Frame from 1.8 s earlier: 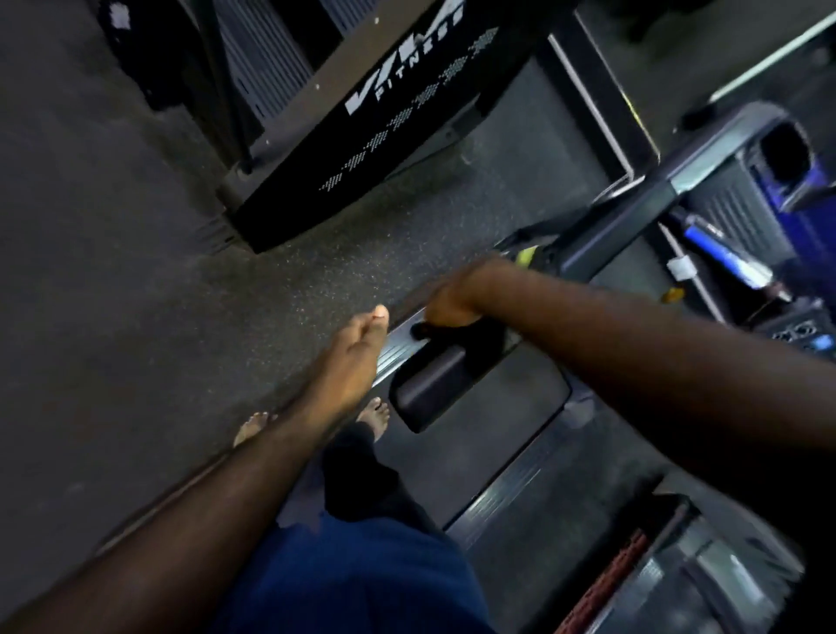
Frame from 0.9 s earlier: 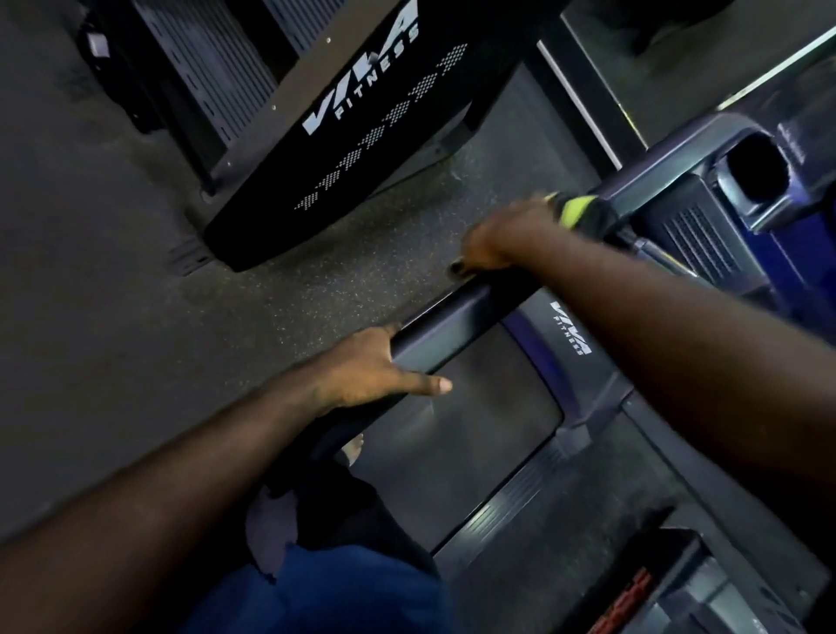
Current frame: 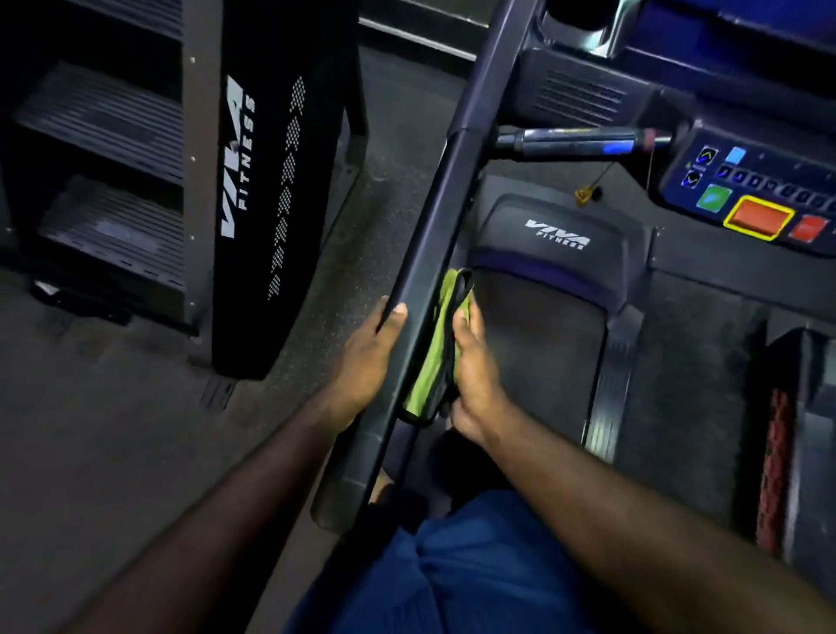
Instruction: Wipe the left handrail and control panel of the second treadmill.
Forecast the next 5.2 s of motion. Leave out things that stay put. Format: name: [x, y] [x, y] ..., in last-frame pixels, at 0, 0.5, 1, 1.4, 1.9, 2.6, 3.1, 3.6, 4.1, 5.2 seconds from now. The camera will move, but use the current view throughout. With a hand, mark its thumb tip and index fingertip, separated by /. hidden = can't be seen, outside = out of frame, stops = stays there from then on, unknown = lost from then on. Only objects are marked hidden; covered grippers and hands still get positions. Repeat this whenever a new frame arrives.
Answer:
lime green and gray towel: [439, 345] [453, 290] [472, 277] [501, 248] [492, 45] [483, 65] [486, 26] [496, 44] [569, 121] [608, 140]
left hand: [409, 302]/[395, 295] [466, 203]/[422, 196] [473, 194]/[430, 191] [477, 188]/[424, 174] [500, 162]/[462, 131] [499, 125]/[457, 92] [498, 131]/[457, 91] [502, 155]/[449, 96] [503, 179]/[481, 105] [494, 191]/[501, 104]
right hand: [448, 309]/[446, 290] [468, 237]/[439, 248] [466, 231]/[453, 236] [496, 208]/[496, 197] [457, 66]/[457, 20] [460, 84]/[447, 78] [471, 39]/[466, 26] [472, 48]/[471, 32] [514, 153]/[526, 110] [607, 157]/[594, 103]

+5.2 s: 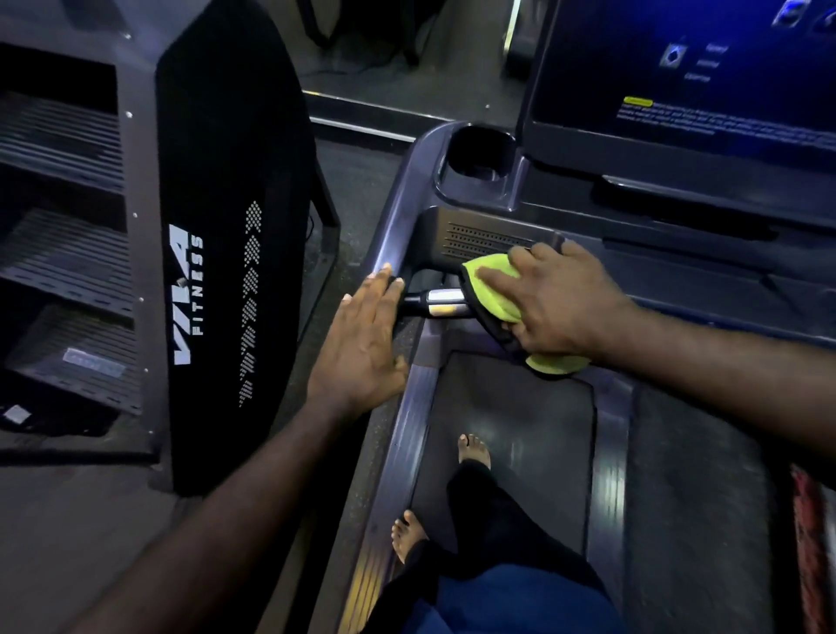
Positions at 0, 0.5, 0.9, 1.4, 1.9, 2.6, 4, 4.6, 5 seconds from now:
lime green and gray towel: [512, 303] [488, 312] [492, 294] [539, 307] [534, 302] [522, 289] [415, 329] [425, 211] [461, 235]
left hand: [400, 362]/[395, 280] [399, 361]/[392, 286] [403, 359]/[388, 278] [409, 376]/[410, 298] [409, 372]/[409, 293] [411, 373]/[391, 279] [384, 331]/[385, 283] [408, 268]/[362, 241] [410, 272]/[361, 241]
right hand: [512, 321]/[493, 267] [475, 333]/[471, 293] [445, 311]/[445, 298] [515, 329]/[520, 301] [499, 324]/[502, 307] [480, 310]/[463, 276] [420, 304]/[401, 304] [450, 235]/[418, 195] [466, 252]/[453, 260]

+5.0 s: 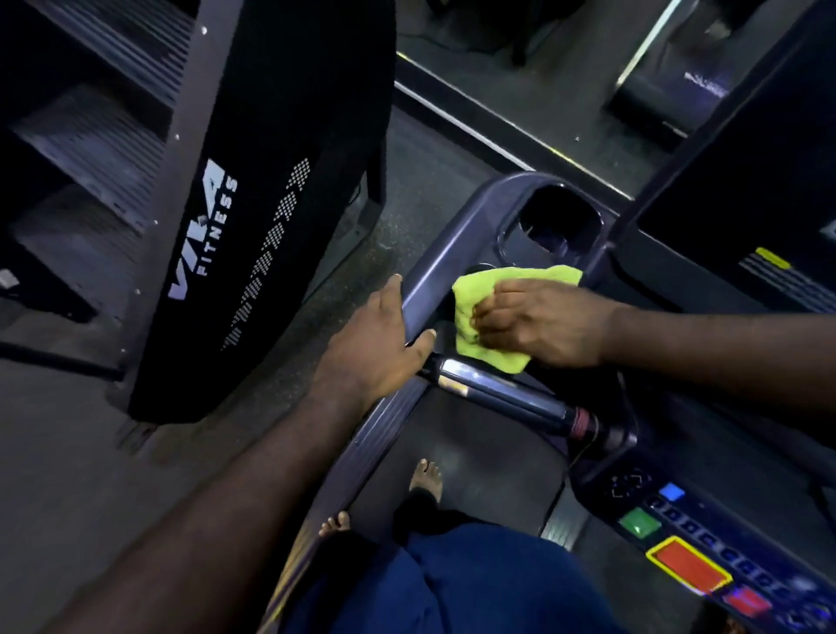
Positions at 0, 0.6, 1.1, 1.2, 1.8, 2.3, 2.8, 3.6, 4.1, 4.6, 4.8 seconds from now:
lime green and gray towel: [503, 311] [508, 297] [591, 379] [581, 383] [452, 261] [477, 215] [492, 215] [517, 280] [513, 248] [520, 273] [568, 248]
left hand: [433, 330]/[394, 272] [430, 330]/[393, 275] [431, 333]/[390, 279] [431, 333]/[389, 278] [431, 342]/[410, 303] [437, 337]/[405, 301] [435, 335]/[398, 281] [460, 239]/[444, 209] [475, 235]/[444, 213] [476, 231]/[438, 230] [496, 214]/[455, 186]
right hand: [501, 334]/[484, 331] [525, 304]/[487, 303] [574, 382]/[575, 372] [569, 380]/[569, 377] [403, 269]/[424, 232] [428, 228]/[481, 181] [448, 219]/[506, 179] [530, 303]/[529, 241] [511, 202]/[537, 189] [510, 269]/[507, 227] [541, 232]/[546, 217]

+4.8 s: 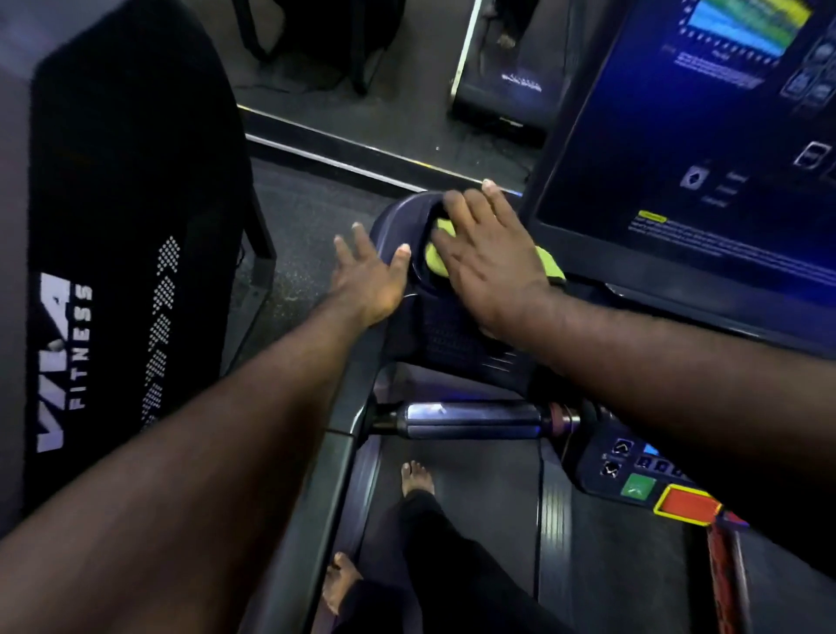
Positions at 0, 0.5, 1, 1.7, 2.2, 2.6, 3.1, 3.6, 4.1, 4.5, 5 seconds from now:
lime green and gray towel: [483, 256] [466, 224] [448, 242] [442, 243] [433, 180] [447, 221] [473, 227] [474, 249] [447, 233] stops
left hand: [403, 244]/[351, 227] [416, 237]/[397, 203] [408, 236]/[392, 201] [399, 235]/[384, 193] [408, 252]/[367, 226] [376, 225]/[354, 215] [374, 227]/[370, 233] [380, 224]/[369, 248] [383, 223]/[374, 243] [372, 224]/[372, 251] [403, 362]/[321, 320]
right hand: [454, 250]/[452, 233] [435, 253]/[440, 231] [445, 265]/[458, 274] [459, 205]/[450, 211] [446, 169]/[463, 155] [445, 234]/[448, 171] [436, 269]/[443, 276] [432, 230]/[436, 249] [463, 199]/[459, 195] [416, 244]/[465, 217] [413, 227]/[450, 224]

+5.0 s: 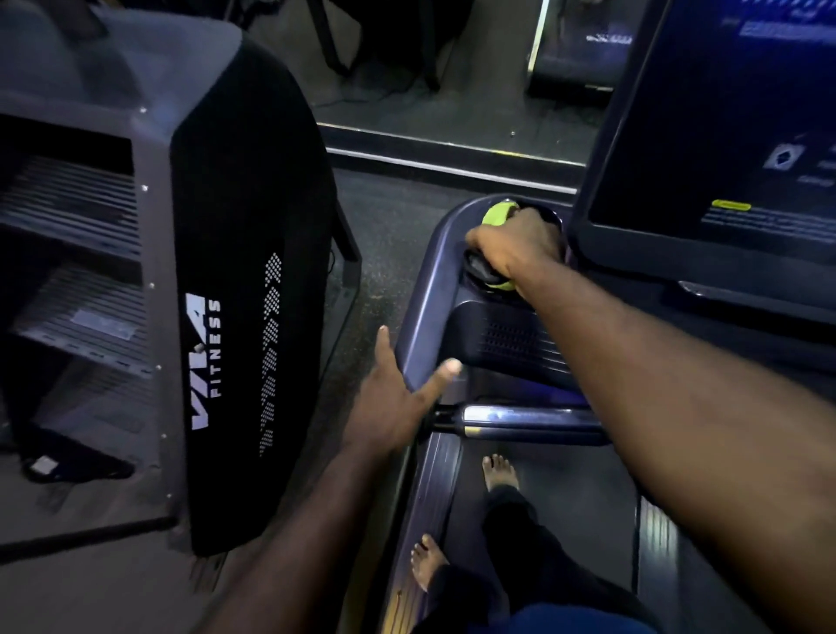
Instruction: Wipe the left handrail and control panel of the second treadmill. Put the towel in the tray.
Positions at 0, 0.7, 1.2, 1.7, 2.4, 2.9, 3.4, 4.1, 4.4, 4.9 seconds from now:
lime green and gray towel: [502, 242] [467, 211] [508, 308] [634, 349] outside hidden hidden hidden hidden hidden
left hand: [454, 367]/[384, 328] [473, 404]/[393, 335] [451, 392]/[428, 335] [440, 431]/[433, 370] outside unknown
right hand: [465, 236]/[506, 226] [418, 235]/[424, 217] [549, 372]/[505, 346] [623, 379]/[599, 346] outside unknown

